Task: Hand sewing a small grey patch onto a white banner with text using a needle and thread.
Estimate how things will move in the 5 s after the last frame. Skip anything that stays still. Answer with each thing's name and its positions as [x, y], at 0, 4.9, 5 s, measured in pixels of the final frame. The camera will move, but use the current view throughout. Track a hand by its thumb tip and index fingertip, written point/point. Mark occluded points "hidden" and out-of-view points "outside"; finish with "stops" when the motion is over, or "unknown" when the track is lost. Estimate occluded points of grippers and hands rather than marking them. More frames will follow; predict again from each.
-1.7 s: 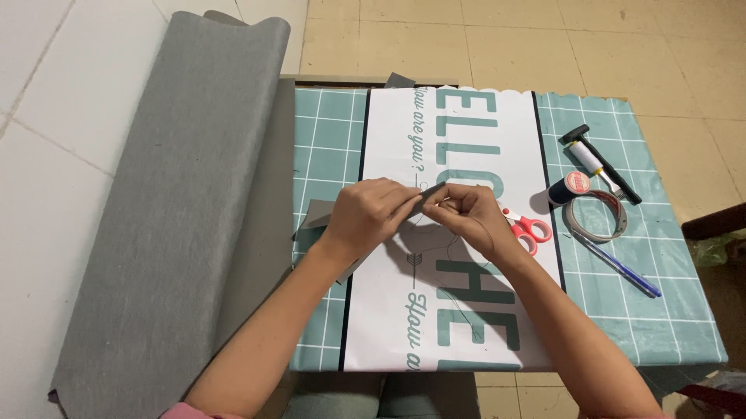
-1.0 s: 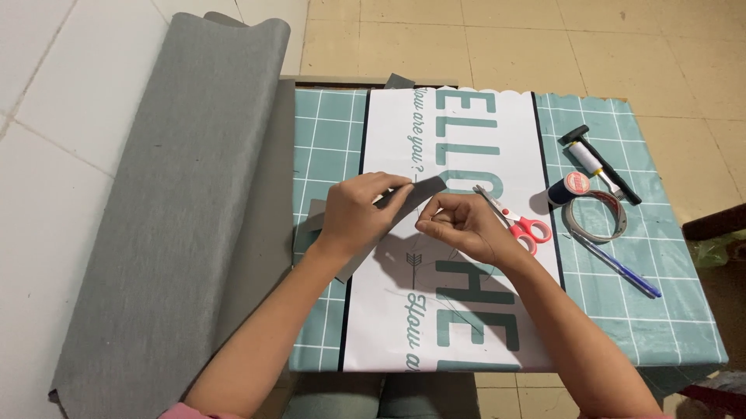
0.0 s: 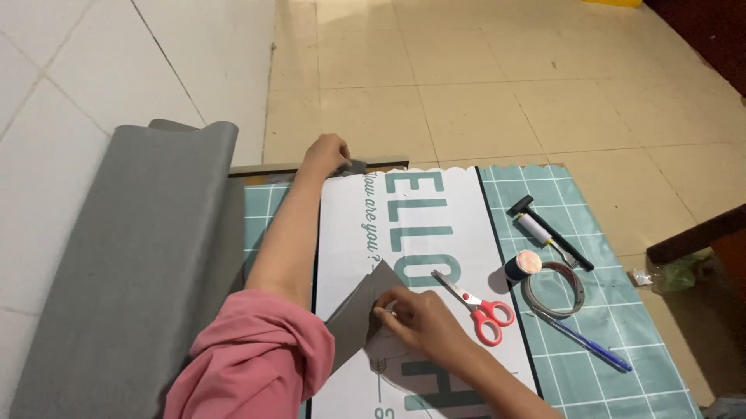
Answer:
large rolled grey fabric sheet: [134, 274] [238, 271] [236, 273]
needle with dark thread: [377, 307] [405, 255] [406, 255]
left hand: [347, 167]/[347, 163] [242, 405]/[170, 396] [318, 374]/[306, 337]
right hand: [377, 313]/[381, 313] [406, 260]/[409, 260] [407, 262]/[411, 262]

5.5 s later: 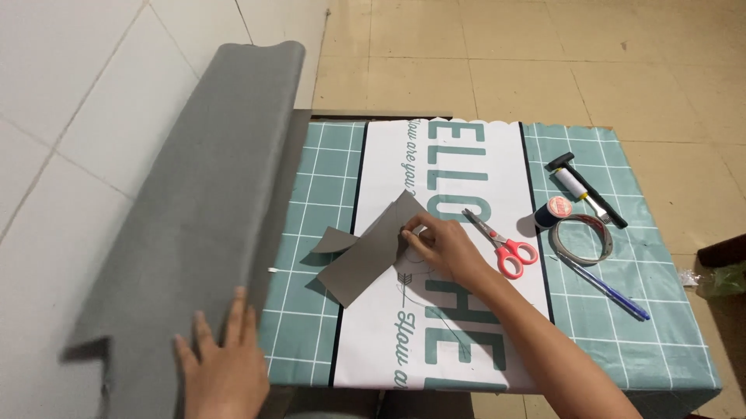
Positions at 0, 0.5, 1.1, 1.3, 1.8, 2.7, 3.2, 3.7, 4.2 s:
small grey fabric patch: [368, 251] [379, 251] [279, 189] [278, 199] [374, 212] [379, 239] [380, 238] [382, 239] [384, 225]
large rolled grey fabric sheet: [200, 233] [185, 224] stops
needle with dark thread: [404, 230] [460, 220] [654, 157] [622, 152] [572, 205] [413, 210] stops
left hand: [258, 356]/[247, 307] [406, 212]/[394, 203] [286, 142]/[273, 142] [291, 156]/[283, 155] [384, 186]/[385, 187] [405, 207]/[407, 200] stops
right hand: [405, 236]/[408, 236] [473, 225]/[450, 201] [657, 158]/[653, 153] [627, 148]/[616, 148] [588, 169]/[566, 161] [413, 217]/[411, 204] [418, 218]/[413, 206] [419, 216]/[414, 206] [422, 217]/[413, 198]

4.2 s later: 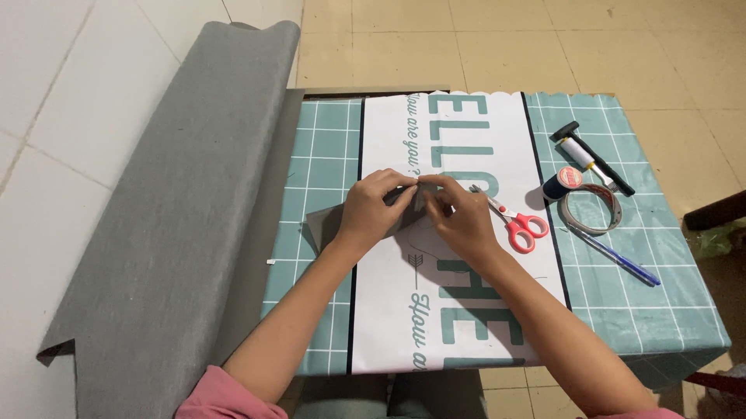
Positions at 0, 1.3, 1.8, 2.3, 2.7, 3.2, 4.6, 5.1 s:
small grey fabric patch: [390, 207] [397, 209] [401, 205] [404, 209] [405, 207] [393, 205] [397, 228] [388, 222]
needle with dark thread: [422, 189] [421, 188] [425, 189] [426, 196] [427, 189] [424, 189] [480, 163] [494, 160]
left hand: [414, 187]/[417, 184] [413, 187]/[418, 182] [419, 192]/[420, 189] [412, 188]/[412, 182] [417, 190]/[419, 183] [411, 193]/[419, 189] [421, 213]/[426, 208] [416, 204]/[418, 202]
right hand: [430, 196]/[420, 177] [430, 195]/[425, 177] [431, 192]/[426, 182] [429, 198]/[423, 165] [429, 194]/[426, 159] [432, 179]/[424, 186] [492, 147]/[487, 153] [499, 151]/[492, 154]

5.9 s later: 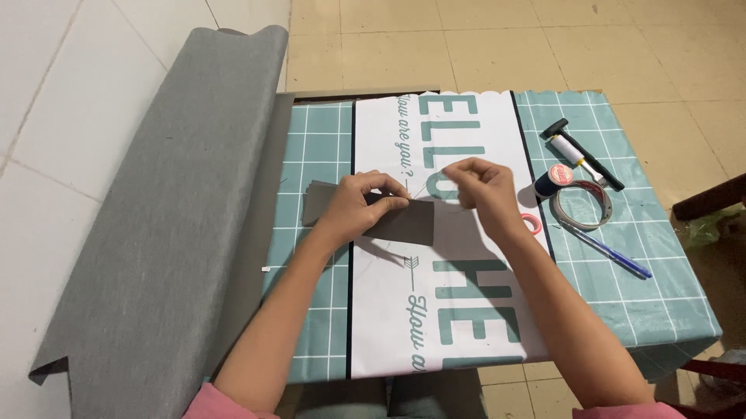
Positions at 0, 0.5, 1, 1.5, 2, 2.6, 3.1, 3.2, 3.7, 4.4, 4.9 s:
needle with dark thread: [444, 172] [441, 176] [459, 165] [426, 195] [435, 176] [445, 169] [456, 171] [450, 171] [422, 192] [420, 195] [419, 199]
right hand: [446, 171]/[444, 173] [442, 179]/[436, 163] [458, 160]/[455, 161] [426, 200]/[415, 182] [441, 177]/[438, 176] [451, 170]/[447, 167] [465, 178]/[441, 167] [458, 173]/[437, 153] [434, 182]/[424, 185] [430, 186]/[420, 188] [429, 189]/[421, 195]

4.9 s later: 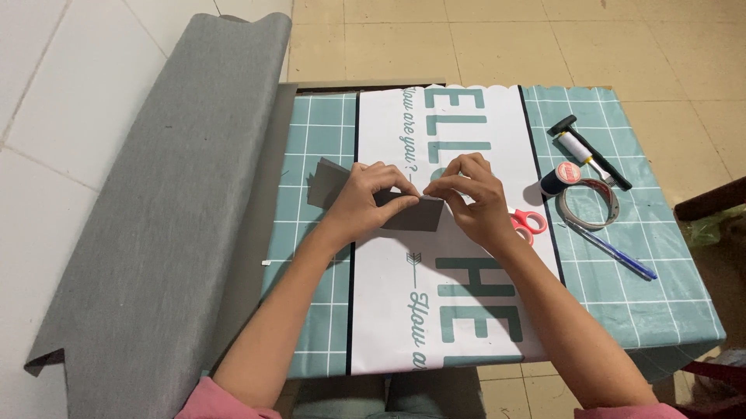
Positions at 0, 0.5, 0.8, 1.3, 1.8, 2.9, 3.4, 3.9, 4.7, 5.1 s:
small grey fabric patch: [388, 218] [388, 224] [388, 224] [387, 229] [385, 227] [388, 230] [391, 235] [390, 224] [383, 197] [381, 199]
left hand: [422, 200]/[421, 197] [421, 205]/[420, 199] [420, 206]/[420, 200] [419, 209]/[418, 204] [419, 205]/[419, 199] [418, 213]/[418, 206] [422, 218]/[423, 212] [418, 204]/[420, 199] [416, 191]/[417, 186] [410, 190]/[413, 188]
right hand: [434, 184]/[426, 191] [431, 188]/[424, 196] [429, 189]/[424, 196] [429, 192]/[421, 199] [429, 189]/[426, 192] [424, 196]/[425, 197] [428, 197]/[430, 200] [427, 190]/[427, 189] [418, 192]/[423, 208] [421, 199]/[431, 221]

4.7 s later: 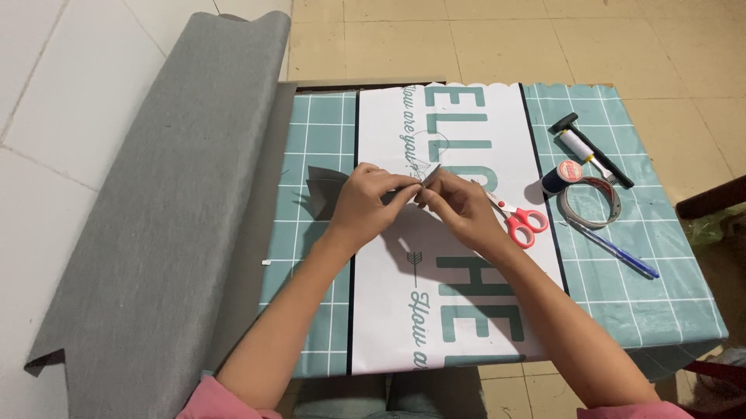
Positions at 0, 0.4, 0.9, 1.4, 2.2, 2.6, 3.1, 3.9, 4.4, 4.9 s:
small grey fabric patch: [382, 196] [380, 197] [387, 203] [386, 200] [378, 193] [385, 192] [370, 184] [369, 187] [388, 195] [387, 195]
needle with dark thread: [421, 190] [420, 192] [420, 192] [420, 198] [411, 202] [428, 176] [412, 195] [448, 173] [421, 185] [421, 189]
left hand: [416, 189]/[417, 184] [410, 189]/[413, 186] [417, 195]/[421, 189] [417, 194]/[420, 193] [408, 182]/[415, 180] [408, 174]/[408, 171] [389, 165]/[389, 163] [389, 170]/[389, 170] [417, 186]/[415, 184] [414, 182]/[416, 179]
right hand: [418, 191]/[423, 207] [421, 197]/[431, 219] [417, 194]/[415, 206] [414, 197]/[420, 218] [410, 201]/[413, 220] [432, 178]/[428, 181] [420, 199]/[420, 198] [455, 174]/[448, 167] [424, 187]/[425, 185] [422, 193]/[422, 192]

